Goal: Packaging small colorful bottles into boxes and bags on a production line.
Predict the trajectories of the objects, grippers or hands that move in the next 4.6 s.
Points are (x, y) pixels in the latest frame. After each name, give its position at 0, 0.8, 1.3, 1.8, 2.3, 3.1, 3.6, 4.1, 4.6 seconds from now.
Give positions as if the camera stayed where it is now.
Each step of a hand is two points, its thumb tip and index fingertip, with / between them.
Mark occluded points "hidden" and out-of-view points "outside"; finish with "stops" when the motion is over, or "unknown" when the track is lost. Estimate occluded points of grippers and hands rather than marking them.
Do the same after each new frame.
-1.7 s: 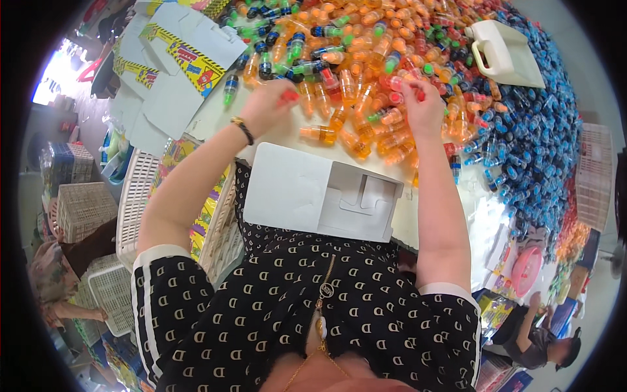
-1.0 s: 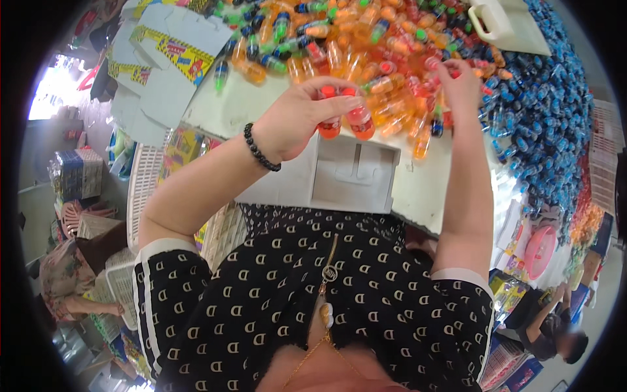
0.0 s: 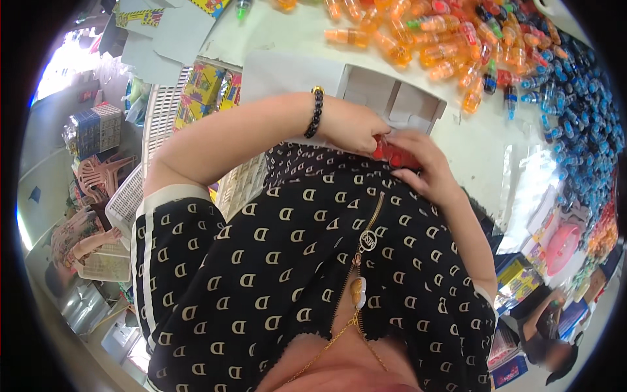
yellow printed display box: (372, 98) (372, 98) (372, 98) (372, 98) (372, 98) (372, 98) (372, 98) (364, 124) (346, 120)
pair of red bottles: (379, 149) (339, 145) stops
bunch of red bottles: (400, 157) (387, 160) stops
bunch of green-capped and red bottles: hidden outside outside outside outside (382, 128) (369, 139) (352, 134) (352, 134)
pair of green-capped dark bottles: hidden hidden outside outside (490, 29) (413, 134) (396, 146) (401, 146) (390, 144)
left hand: (369, 146)/(380, 144) outside outside outside outside (376, 136)/(401, 116) (363, 141)/(363, 135) (383, 113)/(390, 113) (434, 76)/(443, 79)
right hand: (395, 174)/(391, 147) outside outside outside (499, 42)/(504, 41) (431, 142)/(430, 124) (409, 146)/(398, 131) (421, 154)/(409, 128) (509, 118)/(520, 115)

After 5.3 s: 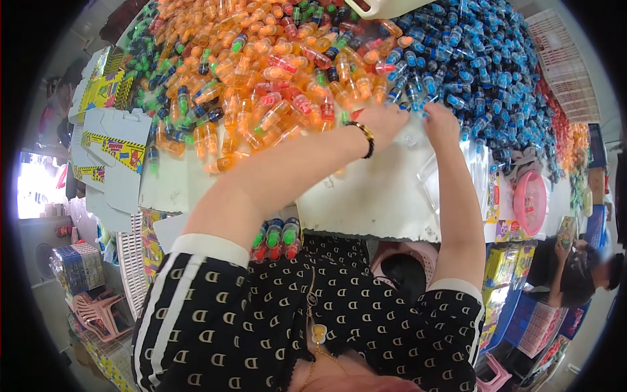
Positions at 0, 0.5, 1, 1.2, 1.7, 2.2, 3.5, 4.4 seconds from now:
yellow printed display box: (265, 227) (265, 227) (265, 227) (265, 227) (265, 227) (258, 221) (236, 234) (236, 234)
bunch of blue-capped and orange bottles: (400, 106) (396, 104) (234, 129) (230, 198) (246, 228) (240, 222) (234, 227) (234, 227)
pair of blue-capped dark bottles: (425, 110) (427, 104) (414, 109) (325, 180) (279, 210) (297, 197) stops
bunch of orange bottles: hidden hidden hidden hidden hidden hidden (260, 153) (246, 86)
pair of orange bottles: hidden hidden hidden hidden hidden hidden (321, 135) (291, 140)
left hand: (392, 128)/(393, 122) (388, 110)/(389, 102) (235, 114)/(245, 100) (227, 197)/(236, 185) (240, 241)/(242, 219) (248, 232)/(253, 197) (239, 155)/(240, 142) (232, 104)/(227, 101)
right hand: (426, 117)/(427, 106) (430, 112)/(427, 104) (416, 114)/(410, 98) (329, 190)/(312, 180) (260, 228)/(239, 223) (293, 212)/(278, 190) (307, 140)/(297, 127) (278, 141)/(266, 127)

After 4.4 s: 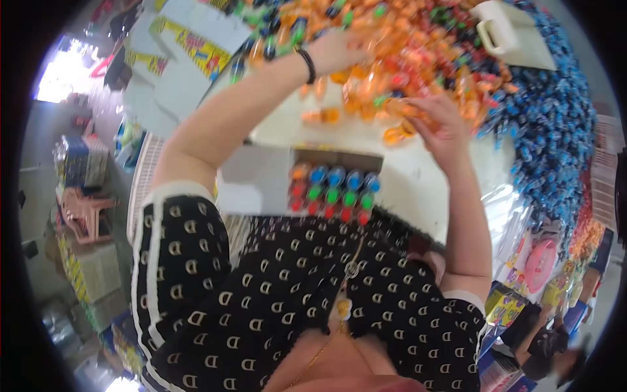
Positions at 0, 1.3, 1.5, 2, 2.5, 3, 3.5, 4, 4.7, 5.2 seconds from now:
yellow printed display box: (318, 184) (332, 173) (339, 168) (356, 169) (372, 190) (364, 193) stops
clear plastic bag: hidden hidden hidden (498, 218) (499, 220) (437, 103) (420, 120) (385, 114) (414, 124) (396, 108)
bunch of orange bottles: (367, 51) (338, 143) (338, 143) hidden hidden hidden hidden hidden hidden hidden
pair of orange bottles: (402, 122) (383, 154) (380, 158) (380, 158) (380, 158) (380, 158) (380, 158) (380, 158) (380, 158) hidden
left hand: (366, 62)/(355, 55) (301, 135)/(277, 135) (299, 119)/(289, 110) (344, 212)/(373, 164) (354, 206)/(378, 175) (437, 118)/(445, 123) (393, 77)/(406, 82) (371, 116)/(375, 104) (295, 109)/(307, 97) (330, 143)/(332, 138)
right hand: (411, 120)/(409, 102) (372, 150)/(366, 125) (407, 154)/(408, 132) (489, 231)/(494, 235) (507, 233)/(508, 238) (447, 135)/(453, 131) (432, 143)/(443, 143) (399, 148)/(416, 146) (456, 148)/(460, 146) (419, 184)/(422, 176)

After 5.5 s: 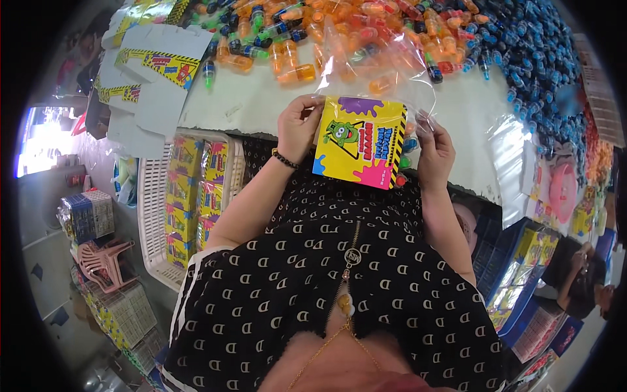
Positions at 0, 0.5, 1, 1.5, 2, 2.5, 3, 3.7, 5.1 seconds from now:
yellow printed display box: (362, 142) (362, 142) (362, 142) (369, 143) (368, 141) (371, 142) (372, 144) (377, 143) (367, 140)
clear plastic bag: (374, 67) (376, 71) (373, 86) (379, 69) (377, 67) (378, 67) (387, 70) (392, 74) (379, 81)
left hand: (320, 106)/(321, 100) (325, 114)/(323, 109) (314, 134)/(316, 127) (334, 123)/(333, 103) (339, 126)/(345, 112) (331, 128)/(356, 114) (326, 122)/(342, 110) (331, 117)/(333, 108) (318, 143)/(321, 132)
right hand: (422, 130)/(423, 120) (413, 135)/(413, 127) (411, 145)/(415, 137) (415, 127)/(418, 124) (418, 121)/(420, 117) (415, 117)/(417, 114) (406, 121)/(407, 119) (427, 143)/(428, 133) (424, 142)/(427, 135)

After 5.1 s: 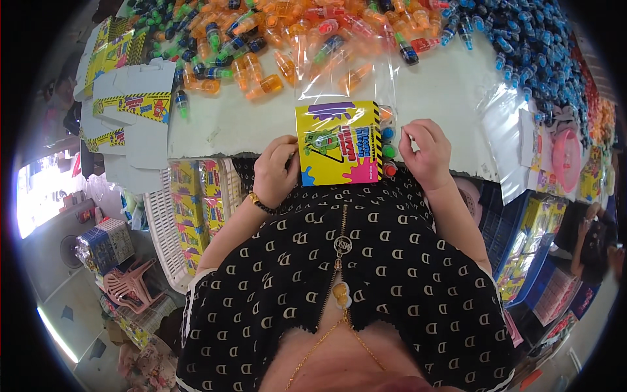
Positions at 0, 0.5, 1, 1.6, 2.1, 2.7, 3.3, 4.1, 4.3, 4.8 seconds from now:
yellow printed display box: (343, 143) (341, 138) (341, 141) (344, 143) (344, 143) (341, 132) (359, 118) (365, 109) stops
clear plastic bag: (345, 78) (341, 75) (342, 75) (343, 87) (350, 117) (340, 104) (358, 87) (370, 90) (362, 84) (362, 95)
left hand: (297, 153)/(296, 144) (343, 165)/(357, 140) (356, 175)/(373, 145) (292, 152)/(290, 135) (296, 179)/(301, 167) (333, 173)/(348, 148) (373, 162)/(388, 148) (331, 139)/(338, 116) (314, 141)/(314, 123) (323, 150)/(316, 143)
right hand: (405, 133)/(406, 127) (395, 133)/(395, 126) (394, 130)/(397, 124) (399, 141)/(398, 133) (400, 176)/(397, 170) (399, 149)/(399, 143) (394, 139)/(398, 132) (408, 149)/(416, 129) (398, 142)/(405, 119) (406, 148)/(411, 137)

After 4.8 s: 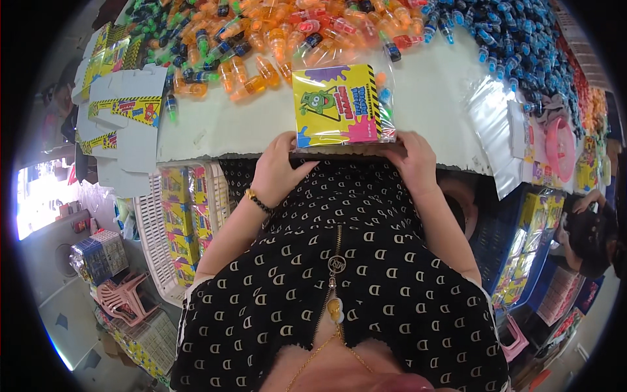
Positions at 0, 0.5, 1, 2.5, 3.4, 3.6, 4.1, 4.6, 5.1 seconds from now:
yellow printed display box: (342, 106) (342, 106) (344, 97) (174, 262) (166, 250) (166, 250) hidden hidden hidden
clear plastic bag: (343, 90) (346, 100) (347, 99) (174, 259) (166, 248) (166, 248) hidden hidden hidden
flat yellow and white box blank: (127, 111) (127, 111) (127, 111) (127, 111) (127, 111) (130, 104) (121, 114) (222, 36) (304, 105)
left hand: (306, 148)/(299, 142) (292, 159)/(290, 146) (326, 107)/(303, 78) (178, 264)/(183, 250) (156, 146)/(149, 147) (142, 100)/(146, 106) (123, 111)/(130, 111) (224, 112)/(215, 85) (220, 83)/(222, 67)
right hand: (391, 144)/(396, 133) (400, 151)/(401, 142) (404, 149)/(406, 135) (344, 110)/(339, 85) (347, 119)/(335, 106) (344, 122)/(333, 109) (329, 127)/(319, 114) (313, 95)/(327, 55) (328, 128)/(326, 123)

